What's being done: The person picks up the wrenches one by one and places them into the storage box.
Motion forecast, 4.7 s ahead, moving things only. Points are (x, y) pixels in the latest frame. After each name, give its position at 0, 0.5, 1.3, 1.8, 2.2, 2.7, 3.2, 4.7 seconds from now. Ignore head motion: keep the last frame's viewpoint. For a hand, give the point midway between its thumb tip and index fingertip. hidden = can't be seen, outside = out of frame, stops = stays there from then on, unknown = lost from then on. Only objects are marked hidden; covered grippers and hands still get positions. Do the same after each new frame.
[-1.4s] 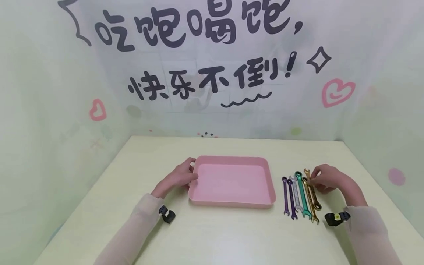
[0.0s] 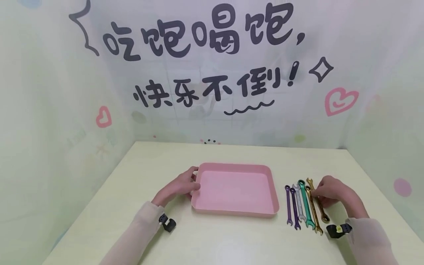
gold wrench: (318, 200) (319, 199) (316, 186) (304, 176) (297, 174) (288, 173) (279, 172) (263, 180)
right hand: (308, 195) (308, 193) (307, 180) (295, 172) (288, 169) (278, 168) (270, 167) (256, 175)

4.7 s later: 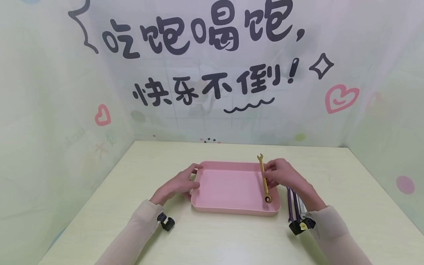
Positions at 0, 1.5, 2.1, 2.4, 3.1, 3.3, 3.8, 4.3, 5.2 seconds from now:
gold wrench: (264, 178) (262, 191) stops
gold wrench: (315, 207) (315, 207) (315, 207) (315, 207) (315, 207) (315, 207) (315, 207) (315, 208) (319, 197)
right hand: (256, 173) (254, 186) (255, 181) (263, 173) (287, 172) (294, 178) (304, 190) (305, 193) (308, 189)

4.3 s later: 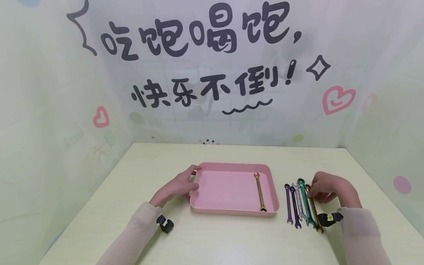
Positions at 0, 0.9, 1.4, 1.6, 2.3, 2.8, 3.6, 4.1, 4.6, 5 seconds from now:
gold wrench: (313, 208) (317, 198) (320, 192) (319, 187) (313, 180) (308, 176) (294, 173) (288, 175) (284, 173) (282, 174)
right hand: (303, 193) (306, 190) (310, 185) (310, 181) (303, 175) (299, 172) (284, 169) (279, 170) (276, 171) (274, 171)

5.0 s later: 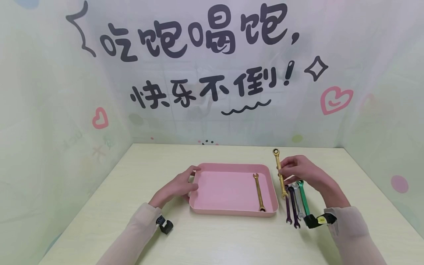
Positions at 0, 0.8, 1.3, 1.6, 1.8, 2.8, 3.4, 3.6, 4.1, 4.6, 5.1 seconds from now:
gold wrench: (280, 174) (274, 175) (267, 177) (262, 179) (260, 180) (252, 190) stops
right hand: (273, 171) (266, 172) (259, 175) (254, 175) (252, 177) (245, 185) (246, 186) (246, 186) (255, 178) (276, 177) (287, 184)

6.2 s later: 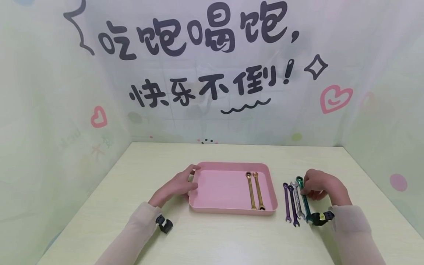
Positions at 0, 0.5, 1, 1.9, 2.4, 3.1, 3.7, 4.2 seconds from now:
green wrench: (305, 199) (307, 196) (310, 191) (303, 179) (286, 173) (262, 167) (246, 164) (243, 172)
right hand: (297, 189) (297, 188) (300, 185) (293, 175) (276, 168) (255, 162) (240, 159) (236, 167)

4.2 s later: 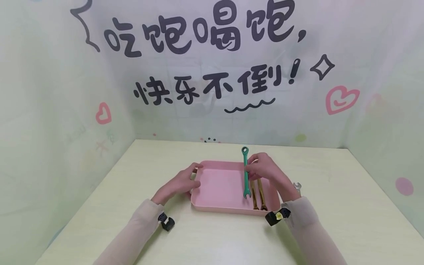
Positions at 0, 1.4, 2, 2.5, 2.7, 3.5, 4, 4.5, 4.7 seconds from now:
green wrench: (246, 172) (247, 189) stops
right hand: (239, 167) (240, 182) (240, 182) (242, 173) (242, 168) (266, 166) (282, 175) (292, 186) (292, 191)

